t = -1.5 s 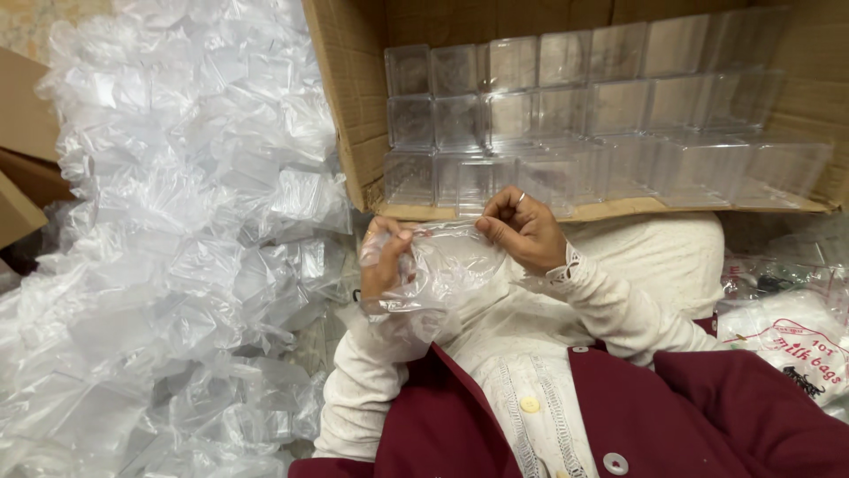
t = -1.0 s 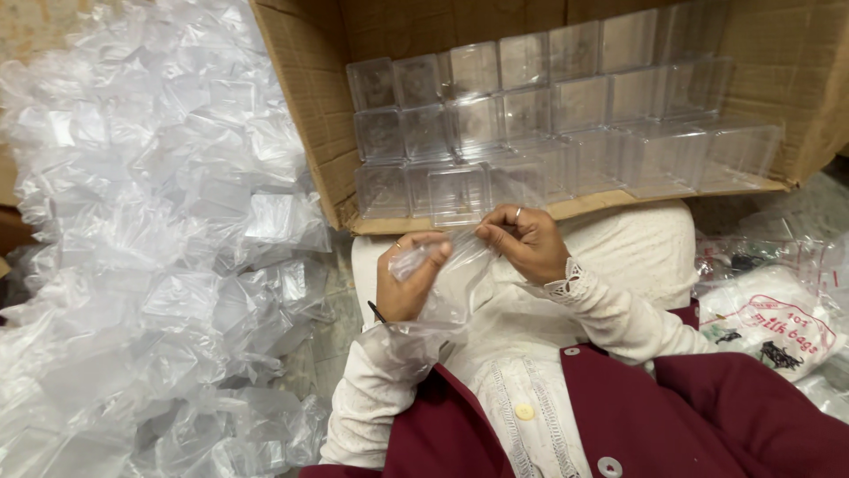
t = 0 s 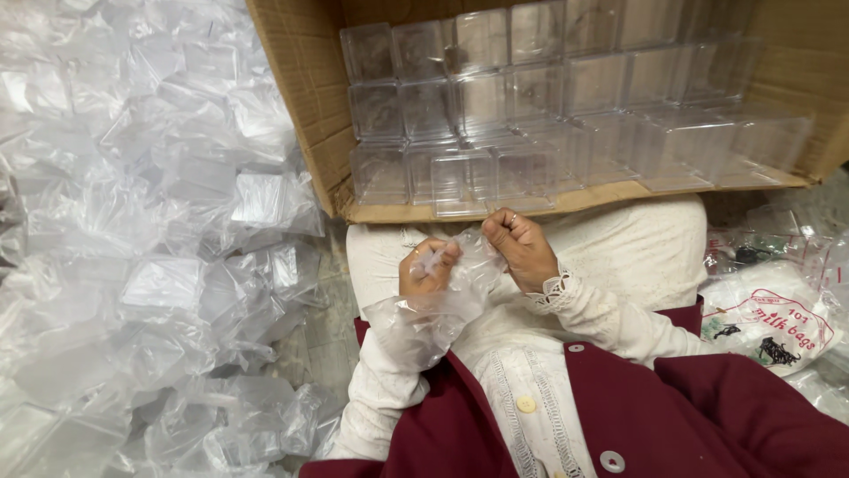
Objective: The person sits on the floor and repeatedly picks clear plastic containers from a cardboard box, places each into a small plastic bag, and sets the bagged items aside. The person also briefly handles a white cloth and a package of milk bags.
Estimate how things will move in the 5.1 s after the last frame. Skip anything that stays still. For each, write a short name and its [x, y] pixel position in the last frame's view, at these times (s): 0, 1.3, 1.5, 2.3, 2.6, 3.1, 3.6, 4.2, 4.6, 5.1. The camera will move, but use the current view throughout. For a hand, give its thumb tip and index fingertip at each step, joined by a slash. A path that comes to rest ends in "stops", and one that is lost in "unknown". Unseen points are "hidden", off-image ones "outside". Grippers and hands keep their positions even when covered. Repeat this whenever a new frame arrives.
clear plastic bag: [444, 295] [430, 271] [434, 294] hidden hidden hidden hidden hidden hidden hidden
clear plastic container: [464, 183] [431, 277] [439, 295] hidden hidden hidden hidden hidden hidden hidden
clear plastic bag: hidden hidden hidden [315, 261] [363, 271] [419, 255] [473, 285] [523, 230] [476, 268] [77, 199]
clear plastic container: [527, 177] [527, 177] [527, 177] [527, 177] [527, 177] [527, 177] [527, 177] [527, 177] [484, 293] [80, 193]
left hand: [452, 243]/[456, 255] [406, 315]/[385, 274] [413, 302]/[405, 300] [262, 242]/[290, 215] [266, 242]/[298, 214] [399, 233]/[402, 230] [430, 272]/[442, 290] [480, 175]/[492, 177] [441, 241]/[452, 241] [66, 210]/[87, 224]
right hand: [489, 224]/[486, 233] [422, 248]/[424, 249] [387, 254]/[386, 249] [339, 266]/[303, 209] [413, 285]/[406, 270] [445, 219]/[436, 207] [498, 238]/[498, 246] [558, 167]/[555, 181] [480, 197]/[467, 200] [436, 232]/[432, 231]

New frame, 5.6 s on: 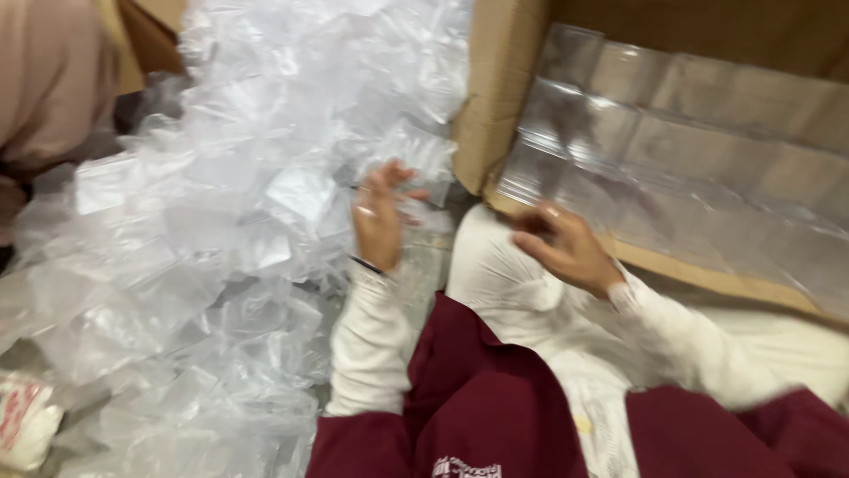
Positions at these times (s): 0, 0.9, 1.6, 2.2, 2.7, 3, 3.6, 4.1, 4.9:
clear plastic bag: [414, 232] [569, 295] [515, 255] [532, 216] [496, 284] [475, 290] [472, 224] [477, 309] [430, 290]
clear plastic container: [584, 197] [584, 197] [584, 197] [538, 195] [490, 335] [476, 300] [475, 231] [477, 309] [427, 278]
left hand: [378, 177]/[398, 164] [555, 271]/[550, 283] [497, 168]/[498, 168] [503, 152]/[498, 161] [458, 207]/[466, 214] [447, 245]/[458, 249] [541, 331]/[555, 322] [471, 283]/[494, 273] [449, 288]/[425, 246]
right hand: [516, 239]/[513, 221] [589, 264]/[583, 271] [568, 211]/[569, 203] [562, 188]/[560, 182] [547, 221]/[548, 230] [512, 255]/[512, 265] [507, 217]/[504, 216] [494, 350]/[484, 263] [446, 313]/[442, 253]

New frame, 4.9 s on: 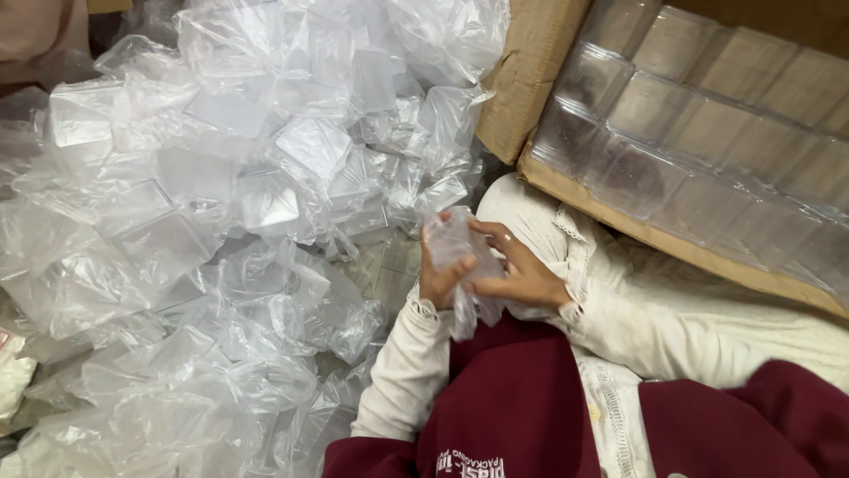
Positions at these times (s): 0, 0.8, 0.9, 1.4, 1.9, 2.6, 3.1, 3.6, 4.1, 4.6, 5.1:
clear plastic bag: [460, 263] [396, 148] [396, 148] [396, 148] hidden hidden hidden hidden hidden hidden hidden
clear plastic container: [458, 250] [395, 140] [395, 140] [395, 140] hidden hidden hidden hidden hidden hidden hidden
package of milk bags: outside outside outside outside outside [767, 453] [764, 442] [782, 453] [769, 449] [770, 446] [760, 441]
left hand: [473, 262]/[447, 215] [449, 201]/[458, 202] [452, 206]/[462, 204] [425, 182]/[435, 171] [403, 177]/[424, 175] [458, 192]/[442, 164] [531, 251]/[531, 232] [570, 284]/[571, 272] [584, 291]/[587, 281] [594, 294]/[598, 284] [585, 292]/[590, 282]
right hand: [472, 288]/[468, 224] [429, 161]/[473, 139] [443, 155]/[500, 168] [409, 121]/[429, 103] [404, 179]/[425, 154] [752, 461]/[752, 461] [805, 443]/[808, 444] [792, 417]/[802, 426] [719, 429]/[733, 409] [680, 431]/[692, 437] [655, 419]/[664, 415]

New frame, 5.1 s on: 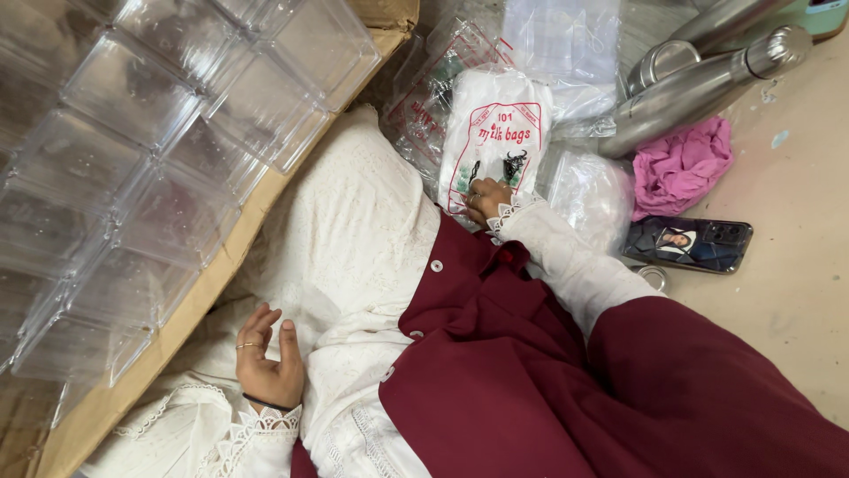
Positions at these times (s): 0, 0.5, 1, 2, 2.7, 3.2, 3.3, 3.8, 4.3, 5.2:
package of milk bags: [496, 143] [495, 142] [496, 130] [498, 127] [471, 91] [482, 165] stops
bunch of white plastic bags: hidden hidden [490, 158] [486, 156] [500, 168] [395, 192] [386, 192] [348, 331] [380, 354] [248, 319]
left hand: [287, 324]/[279, 313] [296, 283]/[289, 271] [484, 171]/[477, 128] [485, 219]/[486, 176] [510, 129]/[515, 99] [343, 239]/[336, 207] [340, 237]/[338, 211] [348, 314]/[365, 294] [328, 397]/[341, 388] [180, 300]/[214, 306]
right hand: [469, 216]/[468, 205] [491, 169]/[492, 168] [502, 148]/[499, 151] [502, 162]/[505, 149] [535, 134]/[531, 99] [448, 130]/[436, 125] [444, 164]/[431, 140] [344, 257]/[345, 254] [410, 329]/[433, 334] [322, 297]/[344, 304]

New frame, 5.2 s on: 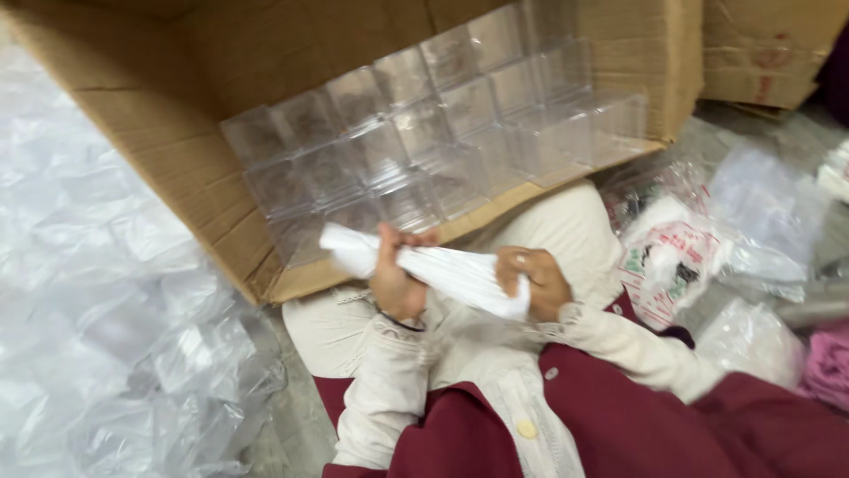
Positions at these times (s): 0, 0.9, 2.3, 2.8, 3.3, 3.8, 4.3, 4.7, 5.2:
bunch of white plastic bags: [431, 270] [435, 261] [444, 275] [432, 233] [448, 246] [466, 237] [458, 257] [455, 254] [452, 259]
left hand: [390, 235]/[407, 251] [372, 210]/[393, 221] [430, 315]/[450, 308] [396, 260]/[427, 228] [400, 213]/[406, 196] [436, 227]/[442, 215] [438, 220]/[455, 233] [434, 211]/[451, 217] [428, 212]/[448, 226]
right hand: [499, 280]/[512, 294] [496, 303]/[505, 308] [481, 254]/[437, 256] [494, 229]/[484, 203] [555, 267]/[505, 211] [483, 208]/[479, 200] [457, 237]/[458, 244] [457, 207]/[455, 214] [446, 218]/[462, 238]

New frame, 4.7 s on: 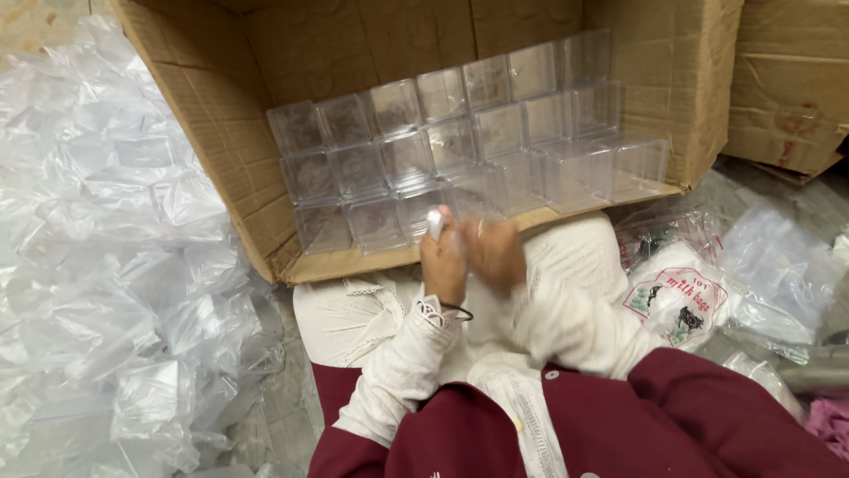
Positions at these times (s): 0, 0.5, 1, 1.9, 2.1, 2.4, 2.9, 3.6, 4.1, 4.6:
bunch of white plastic bags: [462, 259] [458, 263] [480, 248] [508, 268] [520, 280] [500, 302] [508, 215] [484, 350] hidden hidden
clear plastic bag: hidden hidden hidden hidden hidden [555, 268] [549, 239] [558, 320] hidden hidden
clear plastic container: hidden hidden [638, 165] [638, 165] [638, 165] [638, 165] [638, 165] [571, 317] hidden hidden
clear plastic container: hidden hidden hidden hidden hidden hidden hidden [627, 170] [595, 173] [475, 203]
left hand: [448, 216]/[463, 225] [442, 216]/[459, 233] [484, 233]/[482, 233] [520, 248]/[509, 242] [525, 244]/[519, 246] [509, 254]/[512, 251] [524, 180]/[528, 189] [510, 299]/[523, 304] unknown
right hand: [470, 214]/[467, 222] [459, 221]/[471, 243] [514, 231]/[516, 221] [545, 239]/[541, 241] [553, 243]/[548, 244] [583, 246]/[573, 239] [601, 172]/[600, 172] [533, 303]/[535, 265] [562, 200]/[599, 152] [448, 237]/[474, 180]

